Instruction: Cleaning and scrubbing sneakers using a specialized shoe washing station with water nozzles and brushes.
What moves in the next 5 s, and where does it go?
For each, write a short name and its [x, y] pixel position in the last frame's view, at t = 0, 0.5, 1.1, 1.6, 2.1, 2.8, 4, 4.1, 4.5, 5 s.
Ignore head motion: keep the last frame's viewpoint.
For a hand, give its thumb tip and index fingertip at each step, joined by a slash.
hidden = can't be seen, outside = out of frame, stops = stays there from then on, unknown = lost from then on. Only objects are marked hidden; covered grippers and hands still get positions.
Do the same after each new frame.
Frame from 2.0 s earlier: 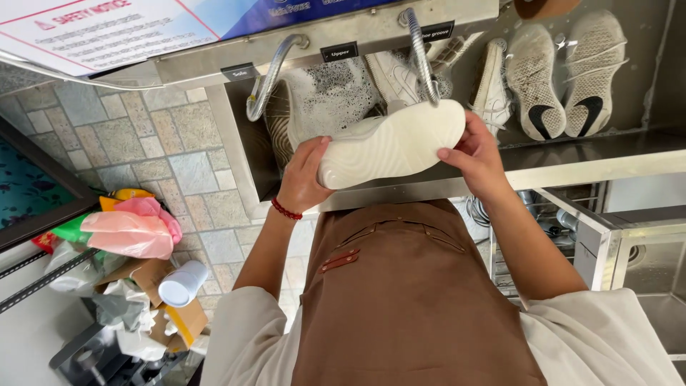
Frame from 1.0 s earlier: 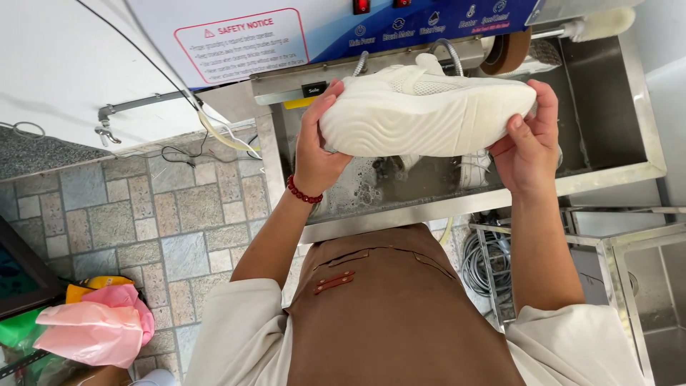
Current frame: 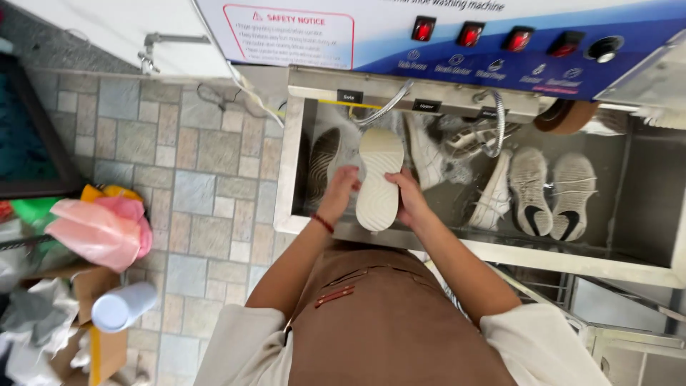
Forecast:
white sneaker with clean wavy sole: [379, 179] [352, 138] [341, 150] [340, 152] [336, 144] [350, 135] [342, 121] [345, 124] [343, 114] [336, 138]
left hand: [356, 176]/[359, 169] [326, 99]/[334, 93] [328, 119]/[340, 113] [328, 117]/[342, 116] [323, 107]/[339, 102] [309, 92]/[327, 88] [310, 61]/[330, 62] [319, 63]/[337, 65] [325, 80]/[342, 84] [328, 88]/[349, 94]
right hand: [388, 175]/[385, 165] [330, 158]/[373, 123] [308, 143]/[339, 115] [319, 163]/[343, 132] [313, 138]/[332, 110] [319, 151]/[350, 137] [319, 121]/[358, 101] [328, 112]/[353, 100] [326, 103]/[356, 91] [308, 179]/[353, 152]

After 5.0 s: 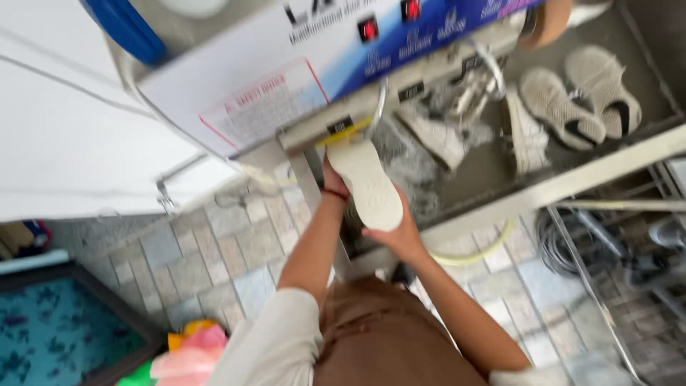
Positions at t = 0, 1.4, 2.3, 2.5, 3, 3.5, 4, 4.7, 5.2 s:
white sneaker with clean wavy sole: [364, 180] hidden [349, 176] [355, 186] [370, 196] [415, 232] [404, 233] [449, 212] [616, 126]
left hand: [331, 143]/[351, 136] [317, 106]/[340, 107] [316, 138]/[337, 133] [322, 140]/[343, 134] [342, 142]/[369, 137] [368, 182]/[398, 165] [390, 215]/[369, 169] [438, 184]/[422, 146] [642, 111]/[624, 79]
right hand: [365, 232]/[389, 183] [333, 150]/[367, 139] [336, 204]/[371, 166] [344, 222]/[377, 182] [371, 240]/[398, 209] [433, 275]/[436, 225] [429, 272]/[428, 219] [454, 247]/[470, 201] [620, 172]/[594, 139]

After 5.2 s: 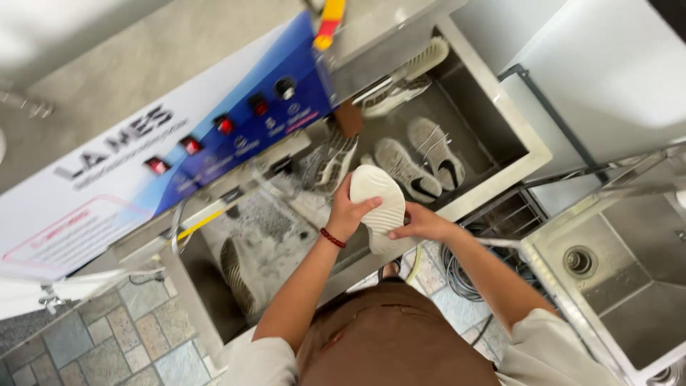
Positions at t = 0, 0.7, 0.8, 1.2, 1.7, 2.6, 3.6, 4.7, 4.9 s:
white sneaker with clean wavy sole: [379, 204] [482, 78] [486, 63] [468, 23] outside [469, 4] [477, 83] [359, 213] [348, 232]
white sneaker with dirty brown wavy sole: hidden hidden hidden hidden hidden hidden hidden [234, 258] [248, 258]
left hand: [381, 197]/[371, 172] [468, 53]/[461, 41] [465, 35]/[459, 30] [439, 4]/[432, 8] outside outside/[465, 1] [492, 118]/[451, 64] [248, 263]/[224, 281] [256, 261]/[233, 277]
right hand: [391, 237]/[382, 209] outside outside [475, 71]/[515, 17] [466, 50]/[513, 2] [479, 54]/[487, 28] outside [359, 247]/[365, 209] [344, 266]/[356, 228]

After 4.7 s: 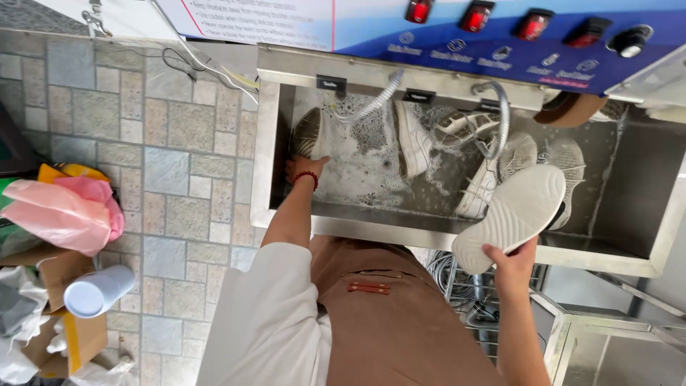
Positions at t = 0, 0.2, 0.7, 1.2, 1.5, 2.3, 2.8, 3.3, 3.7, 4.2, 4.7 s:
white sneaker with clean wavy sole: [511, 218] [484, 225] [497, 236] [519, 239] [535, 250] [531, 222] [563, 264] [558, 268] [537, 217] [534, 198] [570, 230]
white sneaker with dirty brown wavy sole: [311, 139] [319, 148] [357, 151] [375, 138] [367, 142] [359, 175] [407, 175] [389, 169] [362, 166] [403, 161] [406, 180]
left hand: [330, 158]/[292, 156] [336, 161]/[299, 157] [358, 148]/[337, 139] [389, 141]/[351, 143] [375, 160]/[342, 137] [362, 203]/[348, 160] [399, 207]/[398, 165] [382, 200]/[381, 156] [351, 200]/[348, 152] [387, 204]/[389, 142] [401, 218]/[395, 165]
right hand: [486, 247]/[519, 218] [458, 252]/[493, 227] [466, 261]/[505, 234] [492, 265]/[527, 236] [511, 275]/[542, 249] [511, 253]/[545, 224] [532, 287]/[570, 270] [530, 294]/[567, 269] [521, 261]/[529, 215] [524, 246]/[532, 193] [553, 271]/[576, 221]

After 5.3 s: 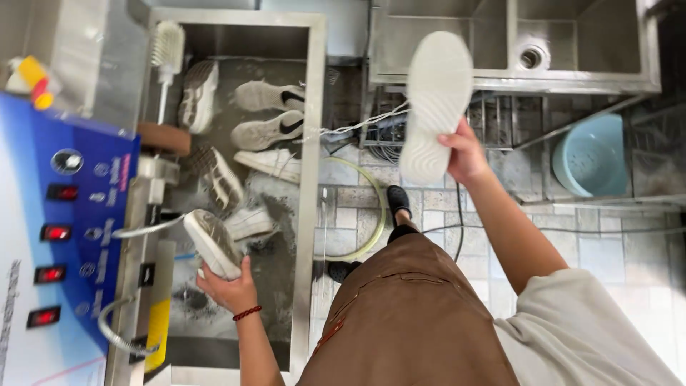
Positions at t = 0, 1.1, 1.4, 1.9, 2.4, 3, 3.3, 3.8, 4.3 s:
white sneaker with clean wavy sole: [436, 107] [664, 30] [681, 35] outside outside outside outside outside outside
white sneaker with dirty brown wavy sole: [213, 246] outside outside outside outside [560, 28] [561, 30] outside outside
left hand: [248, 257]/[204, 259] outside outside outside outside/[550, 7] [558, 43]/[557, 28] [558, 47]/[556, 31] outside outside
right hand: [441, 140]/[439, 105] [672, 28]/[677, 7] outside outside outside outside outside outside outside

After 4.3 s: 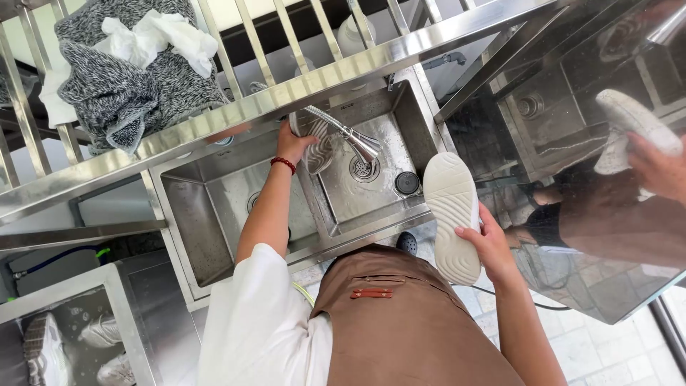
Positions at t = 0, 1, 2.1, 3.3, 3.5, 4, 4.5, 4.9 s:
white sneaker with clean wavy sole: [452, 219] [400, 207] outside outside outside outside outside outside
white sneaker with dirty brown wavy sole: [313, 137] [268, 217] outside outside outside outside outside outside
left hand: [318, 138]/[300, 117] [289, 240]/[265, 223] outside outside outside outside outside outside
right hand: [458, 229]/[466, 198] [407, 234]/[390, 211] outside outside outside outside outside outside

